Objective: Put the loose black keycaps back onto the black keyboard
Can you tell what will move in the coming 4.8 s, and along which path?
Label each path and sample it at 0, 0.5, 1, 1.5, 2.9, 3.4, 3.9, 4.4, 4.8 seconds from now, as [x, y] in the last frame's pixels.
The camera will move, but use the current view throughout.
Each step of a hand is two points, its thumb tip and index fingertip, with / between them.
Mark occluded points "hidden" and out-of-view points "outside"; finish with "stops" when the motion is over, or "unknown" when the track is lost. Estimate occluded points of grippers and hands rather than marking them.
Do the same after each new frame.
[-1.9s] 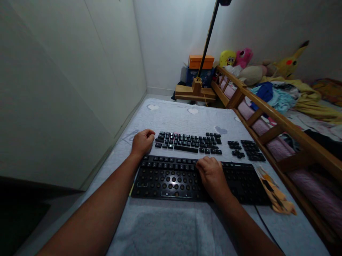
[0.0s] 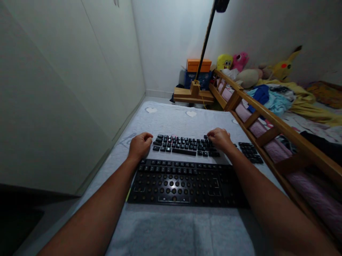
small black keycap: [206, 137] [205, 137] [206, 132] [201, 168] [201, 170] stops
right hand: [210, 137]/[207, 137] [207, 137]/[205, 136] [208, 134]/[206, 133] [205, 171]/[200, 169] [201, 170]/[199, 172] [201, 169]/[199, 172] [200, 169]/[199, 174] [210, 163]/[207, 165] [217, 143]/[215, 144]

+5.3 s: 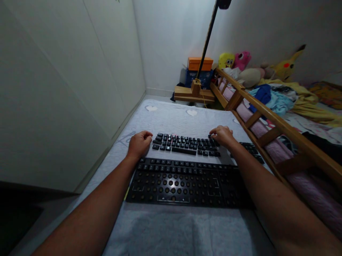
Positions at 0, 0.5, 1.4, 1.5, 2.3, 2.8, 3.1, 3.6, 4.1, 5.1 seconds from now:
small black keycap: [209, 137] [210, 136] [206, 169] stops
right hand: [212, 136]/[210, 135] [211, 137]/[209, 136] [209, 173]/[204, 169] [208, 173]/[204, 169] [207, 172]/[202, 170] [207, 170]/[204, 174] [207, 170]/[203, 173] [206, 169]/[204, 173] [223, 158]/[220, 160] [217, 137]/[214, 135]

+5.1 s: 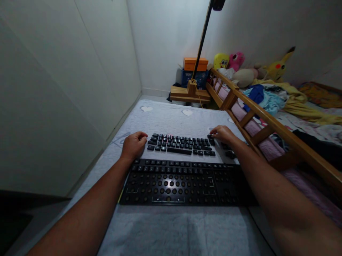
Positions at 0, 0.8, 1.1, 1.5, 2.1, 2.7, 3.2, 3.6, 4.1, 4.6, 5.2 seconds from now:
wide black backspace keycap: [211, 136] [210, 137] [210, 137] [210, 137] [213, 153] [209, 170] stops
right hand: [212, 136]/[210, 134] [212, 135]/[208, 136] [211, 137]/[209, 137] [211, 137]/[209, 138] [215, 153]/[212, 153] [209, 171]/[206, 172] [209, 170]/[206, 172] [209, 168]/[207, 171] [208, 169]/[207, 172] [209, 170]/[206, 173] [210, 176]/[208, 175]

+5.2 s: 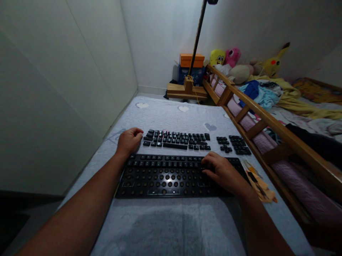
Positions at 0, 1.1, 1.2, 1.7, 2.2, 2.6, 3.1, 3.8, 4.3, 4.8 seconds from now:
right hand: [205, 169]/[203, 168] [205, 165]/[201, 166] [205, 166]/[201, 167] [205, 166]/[202, 168] [205, 166]/[202, 168] [205, 166]/[202, 169] [211, 156]/[209, 159] [220, 158]/[212, 152] [217, 156]/[214, 157] [216, 160]/[210, 157]

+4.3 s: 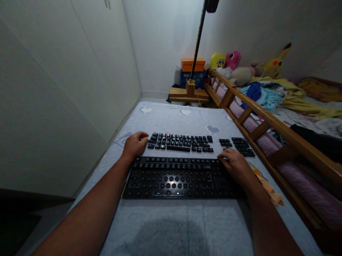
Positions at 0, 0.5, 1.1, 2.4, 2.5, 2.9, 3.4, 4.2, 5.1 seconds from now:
black tab keycap: [155, 134] [155, 134] [155, 134] [153, 131] [150, 131] [136, 162] [136, 170] stops
left hand: [147, 139]/[148, 137] [147, 138]/[148, 136] [151, 134]/[155, 131] [154, 132]/[152, 131] [150, 132]/[149, 132] [137, 164]/[137, 165] [137, 171]/[137, 171] [138, 169]/[135, 168] [139, 170]/[135, 169]
right hand: [221, 158]/[217, 160] [219, 162]/[213, 159] [218, 162]/[213, 159] [218, 162]/[213, 160] [218, 162]/[213, 160] [215, 159]/[213, 156] stops

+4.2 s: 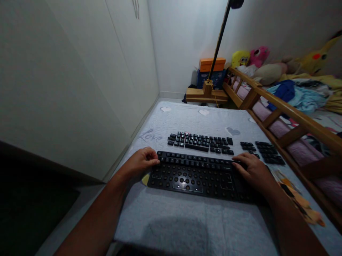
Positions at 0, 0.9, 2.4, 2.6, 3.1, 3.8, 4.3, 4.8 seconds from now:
small black letter keycap: [179, 133] [179, 133] [179, 133] [179, 133] [179, 133] [179, 132] [166, 147] [165, 162]
left hand: [159, 162]/[156, 161] [160, 163]/[156, 162] [159, 155]/[155, 153] [162, 144]/[161, 143] [177, 131]/[178, 131] [180, 133]/[179, 132] [168, 148]/[167, 150] [165, 163]/[165, 165]

